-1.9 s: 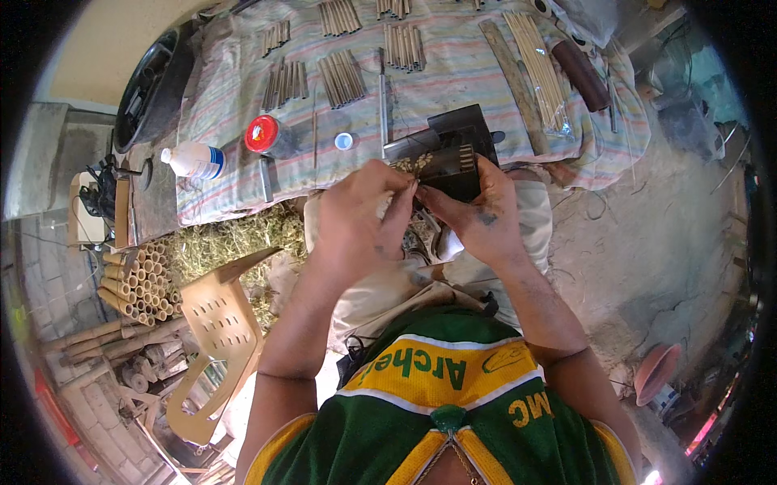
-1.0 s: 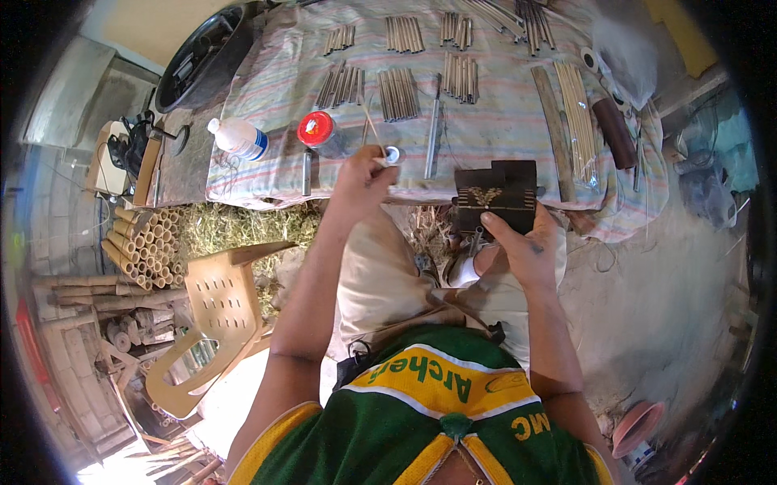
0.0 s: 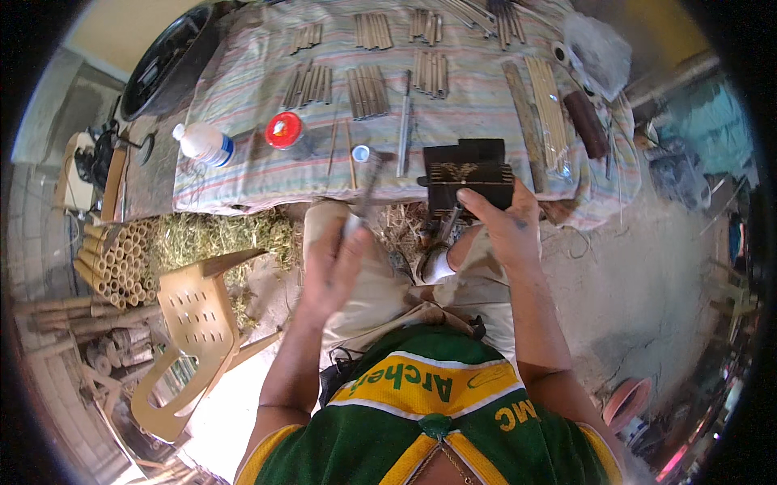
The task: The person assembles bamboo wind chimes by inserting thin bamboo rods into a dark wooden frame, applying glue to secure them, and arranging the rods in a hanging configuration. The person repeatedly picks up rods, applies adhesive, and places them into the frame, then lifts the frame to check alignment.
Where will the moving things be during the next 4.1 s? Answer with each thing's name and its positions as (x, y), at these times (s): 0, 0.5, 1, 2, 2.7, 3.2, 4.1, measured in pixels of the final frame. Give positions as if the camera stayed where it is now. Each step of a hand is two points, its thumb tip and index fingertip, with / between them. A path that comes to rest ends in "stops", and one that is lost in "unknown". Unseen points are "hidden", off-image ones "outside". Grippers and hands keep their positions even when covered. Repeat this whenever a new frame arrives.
dark wooden wind chime frame: (467, 177) (473, 179) (472, 177) (474, 181) (487, 165) (476, 136) (476, 142)
small metal-handled hammer: (364, 198) (414, 230) (425, 228) (246, 159) (252, 166) stops
left hand: (354, 225)/(357, 235) (408, 262)/(396, 252) (415, 259)/(403, 244) (254, 157)/(245, 152) (288, 104)/(292, 113) (210, 330)/(218, 339) (246, 306)/(251, 317)
right hand: (467, 193)/(475, 174) (466, 202)/(474, 182) (464, 200)/(471, 179) (469, 211)/(476, 187) (499, 185)/(497, 174) (501, 150)/(491, 146) (491, 174)/(493, 161)

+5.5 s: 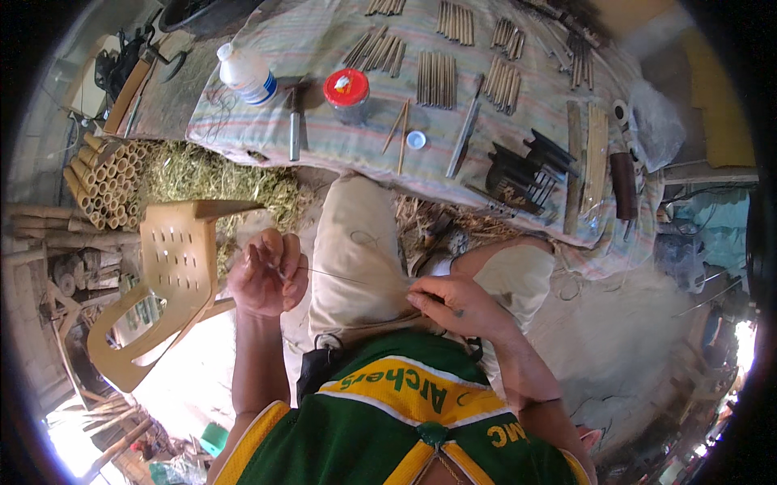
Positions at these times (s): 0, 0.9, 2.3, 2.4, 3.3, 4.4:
silver chime tube: hidden (453, 86) (482, 221) (482, 222) (464, 227) (508, 219)
thin black string: (358, 279) hidden (476, 231) (476, 230) (386, 207) hidden
left hand: (251, 244)/(273, 260) (323, 267)/(323, 263) (472, 231)/(468, 228) (471, 230)/(467, 227) (289, 200)/(291, 180) (329, 277)/(327, 273)
right hand: (415, 303)/(415, 299) (442, 76)/(457, 82) (476, 241)/(467, 238) (476, 242)/(467, 238) (470, 255)/(478, 251) (510, 247)/(519, 248)

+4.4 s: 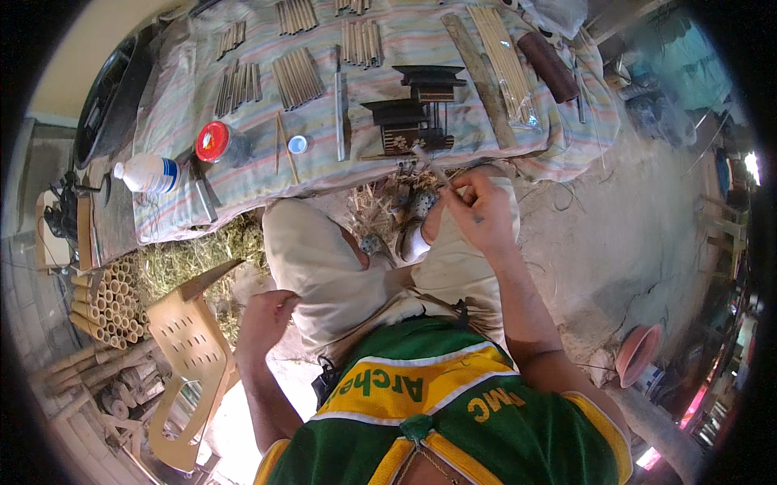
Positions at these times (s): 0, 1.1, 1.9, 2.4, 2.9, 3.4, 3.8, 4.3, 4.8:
dark wooden wind chime frame: (414, 114) (414, 114) (445, 34) hidden hidden hidden hidden hidden hidden
silver chime tube: (431, 166) (402, 189) (368, 105) outside outside outside outside outside outside
thin black string: hidden (403, 207) (350, 154) hidden hidden hidden hidden hidden hidden
left hand: (294, 303)/(294, 299) (386, 210)/(390, 214) (299, 204)/(306, 201) unknown
right hand: (448, 193)/(458, 189) (445, 187)/(463, 161) (455, 109)/(477, 92) unknown

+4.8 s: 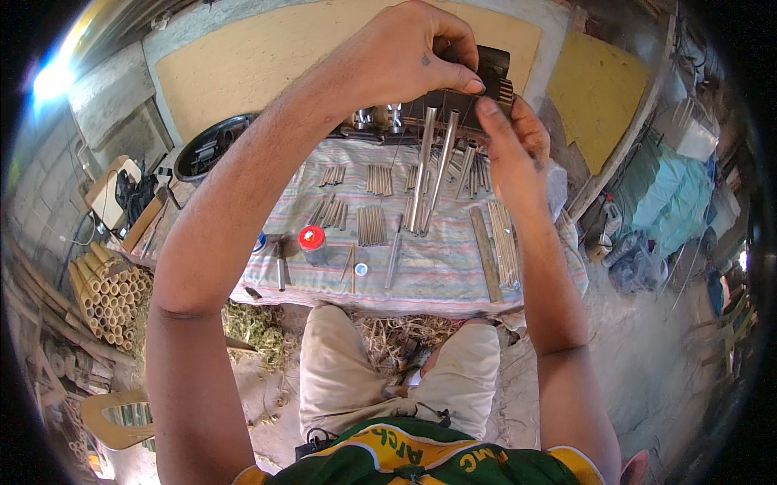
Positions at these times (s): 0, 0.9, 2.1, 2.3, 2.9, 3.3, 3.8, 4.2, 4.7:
dark wooden wind chime frame: (474, 92) (433, 338) (431, 322) (433, 322) (434, 322) (427, 326) stops
long bamboo stick: (353, 269) (353, 269) (353, 269) (353, 269) (353, 269) (353, 269) (349, 261) (319, 237) (270, 227)
thin bamboo stick: (346, 264) (346, 264) (410, 303) (411, 305) (424, 319) (399, 296) (341, 265) stops
silver chime tube: (442, 167) (439, 375) hidden hidden hidden hidden hidden hidden hidden
left hand: (475, 81)/(463, 70) (412, 226)/(404, 217) (420, 320)/(420, 308) (421, 323)/(421, 311) (424, 328)/(428, 319) (396, 307)/(396, 297) (348, 280)/(346, 274) (323, 264)/(318, 258) (294, 231)/(290, 232)
right hand: (487, 103)/(476, 89) (451, 344)/(449, 333) (430, 339)/(428, 328) (430, 338)/(429, 329) (429, 337)/(429, 331) (433, 338)/(431, 330) (433, 339)/(432, 329) (435, 337)/(436, 331) (437, 335)/(437, 333)

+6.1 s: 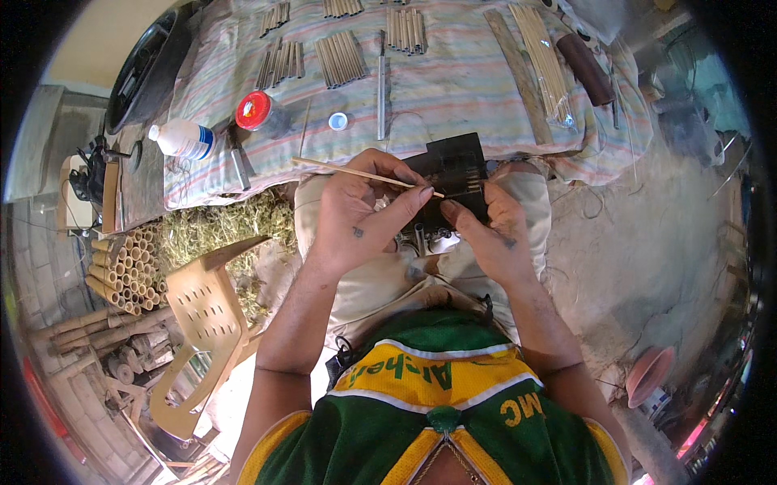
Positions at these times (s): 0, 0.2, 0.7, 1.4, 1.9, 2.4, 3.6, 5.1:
dark wooden wind chime frame: (447, 179) (448, 180) (449, 180) (459, 175) (453, 178) (438, 189) (436, 162) (454, 178)
long bamboo stick: (368, 176) (369, 174) (372, 173) (394, 201) (447, 276) (345, 128) (317, 123) (317, 123)
small metal-handled hammer: (236, 158) (236, 158) (236, 158) (236, 158) (236, 158) (236, 158) (402, 236) (221, 140)
left hand: (421, 194)/(410, 179) (421, 191)/(410, 177) (426, 192)/(415, 177) (433, 206)/(428, 197) (433, 241)/(438, 222) (385, 155)/(377, 139) (385, 262)/(374, 245) (265, 145)/(256, 139)
right hand: (450, 206)/(445, 192) (451, 210)/(445, 194) (448, 210)/(442, 192) (440, 215)/(440, 198) (445, 212)/(444, 196) (448, 207)/(443, 194) (450, 190)/(448, 174) (470, 213)/(468, 195)

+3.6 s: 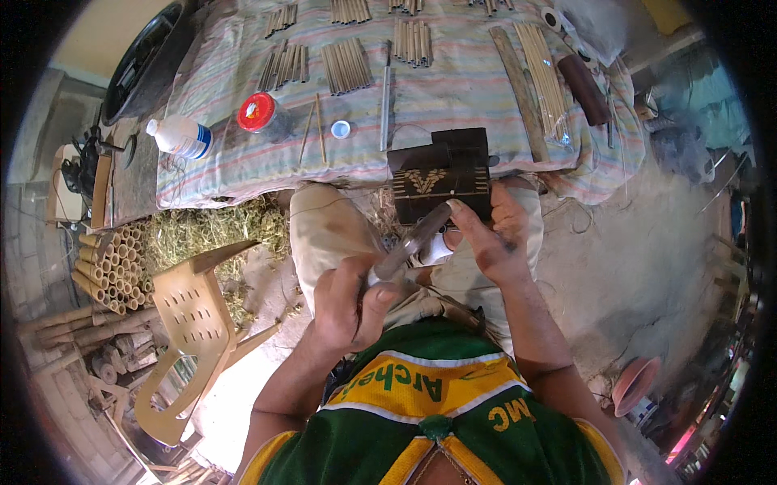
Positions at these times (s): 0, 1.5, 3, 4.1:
dark wooden wind chime frame: (441, 177) (455, 194) hidden (487, 72)
small metal-handled hammer: (407, 249) (223, 140) (229, 164) (229, 164)
silver chime tube: hidden hidden (557, 1) (478, 154)
left hand: (386, 274)/(376, 256) (265, 148)/(257, 141) (166, 296)/(172, 299) (147, 335)/(152, 333)
right hand: (452, 205)/(451, 188) (471, 228)/(470, 210) unknown

